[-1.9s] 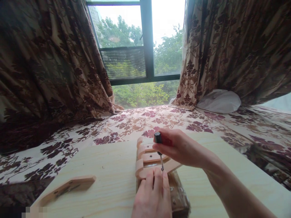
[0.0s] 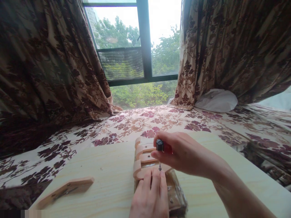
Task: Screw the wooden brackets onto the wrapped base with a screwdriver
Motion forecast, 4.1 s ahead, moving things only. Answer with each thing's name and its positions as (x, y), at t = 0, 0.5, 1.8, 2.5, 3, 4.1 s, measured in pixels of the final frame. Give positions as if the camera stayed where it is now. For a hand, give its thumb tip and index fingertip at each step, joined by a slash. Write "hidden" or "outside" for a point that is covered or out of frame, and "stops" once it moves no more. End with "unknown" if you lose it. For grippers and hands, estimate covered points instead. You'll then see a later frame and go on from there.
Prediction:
left hand: (160, 189)/(162, 173) (157, 194)/(162, 173) (163, 205)/(162, 173) (163, 198)/(162, 173) (157, 190)/(162, 174) (175, 211)/(163, 173)
right hand: (156, 152)/(163, 152) (154, 142)/(166, 145) (158, 145)/(163, 148) (153, 146)/(157, 144) (154, 142)/(163, 143) (158, 148)/(159, 148)

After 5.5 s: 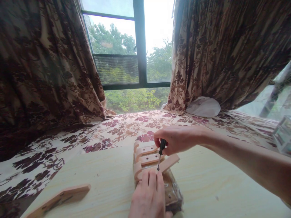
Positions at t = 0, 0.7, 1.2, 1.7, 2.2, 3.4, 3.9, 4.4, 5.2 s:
left hand: (168, 210)/(160, 173) (168, 211)/(159, 172) (166, 212)/(159, 173) (162, 212)/(160, 173) (167, 212)/(160, 173) stops
right hand: (167, 153)/(160, 150) (153, 147)/(156, 148) (163, 153)/(161, 151) (164, 156)/(161, 150) (164, 156)/(161, 152) (161, 153)/(159, 150) (162, 153)/(162, 150) (160, 155)/(157, 153) (161, 153)/(160, 155)

